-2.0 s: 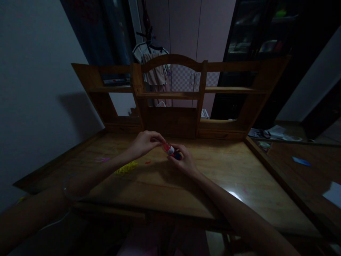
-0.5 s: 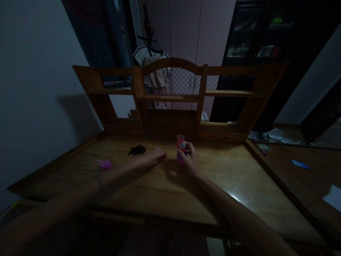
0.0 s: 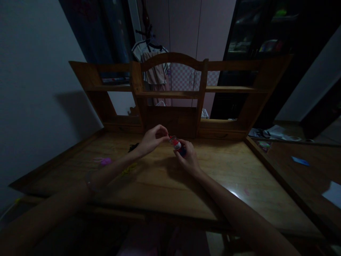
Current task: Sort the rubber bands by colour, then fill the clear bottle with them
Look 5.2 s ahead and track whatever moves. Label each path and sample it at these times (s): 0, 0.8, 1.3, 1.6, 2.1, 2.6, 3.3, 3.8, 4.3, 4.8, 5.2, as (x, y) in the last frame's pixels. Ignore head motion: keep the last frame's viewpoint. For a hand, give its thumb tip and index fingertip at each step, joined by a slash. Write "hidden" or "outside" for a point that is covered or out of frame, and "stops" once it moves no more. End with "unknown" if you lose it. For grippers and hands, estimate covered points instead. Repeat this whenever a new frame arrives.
clear plastic bottle: (177, 145) (176, 147) (171, 153) (173, 149) (158, 159) (142, 161) (140, 165) (139, 165) (140, 165) (141, 156) (143, 154)
yellow rubber bands: (127, 171) (127, 171) (127, 171) (127, 171) (127, 171) (119, 168) (122, 169) (122, 169) (122, 168) (121, 156) (122, 150)
left hand: (170, 139)/(168, 135) (168, 137)/(171, 141) (166, 143)/(169, 153) (146, 134)/(154, 140) (122, 166)/(124, 159) (123, 174)/(128, 158) (125, 170)/(131, 166) (126, 168)/(130, 164) (126, 166)/(128, 162) (126, 155)/(125, 151) (126, 149)/(128, 147)
right hand: (177, 151)/(178, 141) (175, 153)/(175, 143) (171, 159)/(169, 149) (172, 156)/(171, 146) (162, 164)/(156, 156) (145, 166)/(140, 158) (145, 169)/(137, 160) (143, 169)/(136, 161) (143, 169)/(137, 160) (143, 163)/(139, 152) (143, 160)/(140, 148)

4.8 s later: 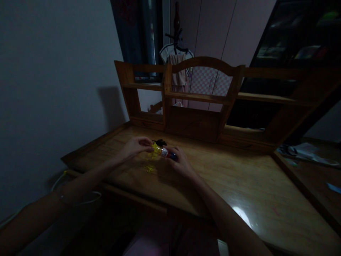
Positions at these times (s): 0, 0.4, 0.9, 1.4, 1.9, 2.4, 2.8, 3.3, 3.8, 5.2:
clear plastic bottle: (167, 153) (169, 150) (169, 150) (168, 153) (168, 151) (170, 150) (171, 150) (171, 149) (167, 155) (174, 147)
yellow rubber bands: (156, 149) (160, 145) (160, 145) (159, 148) (160, 145) (163, 145) (164, 144) (165, 144) (158, 154) (155, 172)
left hand: (154, 150)/(153, 146) (156, 143)/(157, 143) (155, 142)/(155, 141) (162, 150)/(165, 139) (159, 144)/(164, 138) (160, 138)/(161, 136) (161, 137)/(164, 133) (164, 138)/(164, 136) (161, 151)/(165, 138) (153, 174)/(157, 168)
right hand: (168, 159)/(165, 148) (169, 156)/(167, 145) (168, 157)/(166, 144) (167, 159)/(165, 146) (166, 157)/(166, 144) (167, 156)/(167, 144) (168, 155)/(168, 144) (168, 155)/(168, 143) (164, 161)/(162, 148) (171, 153)/(171, 142)

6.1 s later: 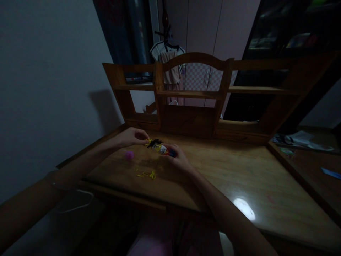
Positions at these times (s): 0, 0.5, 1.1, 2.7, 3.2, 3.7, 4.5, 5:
clear plastic bottle: (166, 150) (164, 151) (168, 147) (176, 143) (175, 143) (174, 143) (168, 149) (168, 149)
yellow rubber bands: (155, 146) (155, 148) (160, 142) (172, 138) (172, 138) (171, 139) (163, 145) (163, 144)
left hand: (149, 143)/(149, 141) (153, 146)/(151, 144) (156, 139)/(158, 140) (153, 179)/(164, 166) (156, 175)/(161, 173) unknown
right hand: (165, 156)/(163, 145) (164, 158)/(161, 145) (164, 153)/(163, 142) (172, 148)/(175, 139) (172, 148)/(175, 140) (172, 149)/(174, 140) (169, 155)/(166, 146) (168, 155)/(166, 146)

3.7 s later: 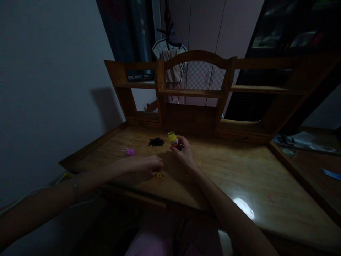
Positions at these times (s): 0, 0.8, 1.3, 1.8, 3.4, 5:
clear plastic bottle: (175, 142) (169, 147) (169, 147) (170, 146) (166, 151) (168, 147)
yellow rubber bands: (173, 137) (164, 143) (165, 143) (165, 142) (166, 151) (165, 146)
right hand: (173, 147)/(175, 139) (170, 154)/(167, 144) (169, 153)/(168, 144) (168, 153)/(168, 144) (162, 157)/(162, 146) (167, 152)/(167, 143)

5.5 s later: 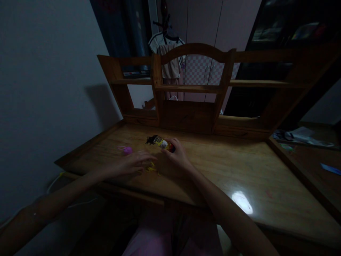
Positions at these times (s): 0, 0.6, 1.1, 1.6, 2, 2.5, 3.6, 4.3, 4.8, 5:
yellow rubber bands: (161, 143) (162, 143) (163, 143) (157, 146) (158, 147) (159, 144) (160, 144) (160, 143) (156, 146) (156, 148)
left hand: (146, 168)/(157, 160) (152, 171)/(154, 167) (154, 168)/(152, 168) (152, 140)/(151, 140) (156, 144)/(155, 143) (147, 142)/(148, 142) (145, 170)/(147, 169) (156, 166)/(158, 168) (151, 144)/(149, 144) (152, 145)/(151, 144)

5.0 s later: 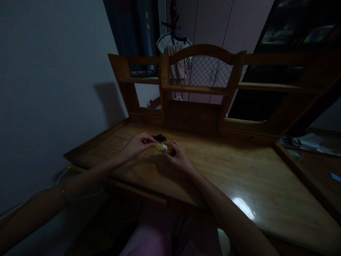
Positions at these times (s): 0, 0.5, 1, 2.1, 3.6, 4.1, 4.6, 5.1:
clear plastic bottle: (166, 149) (168, 146) (167, 160) (167, 158) (167, 157) (178, 141) (178, 139) (169, 138)
yellow rubber bands: (161, 147) (164, 143) (161, 156) (161, 154) (161, 153) (175, 136) (179, 139) (171, 138)
left hand: (157, 144)/(156, 143) (155, 135)/(156, 138) (150, 138)/(156, 154) (151, 139)/(161, 136) (143, 129)/(156, 145) (158, 120)/(160, 123) (160, 131)/(159, 136) (156, 139)/(159, 137)
right hand: (165, 154)/(163, 144) (164, 152)/(165, 142) (163, 159)/(157, 153) (164, 158)/(158, 152) (164, 158)/(159, 151) (178, 139)/(178, 136) (176, 143)/(177, 137) (169, 141)/(168, 137)

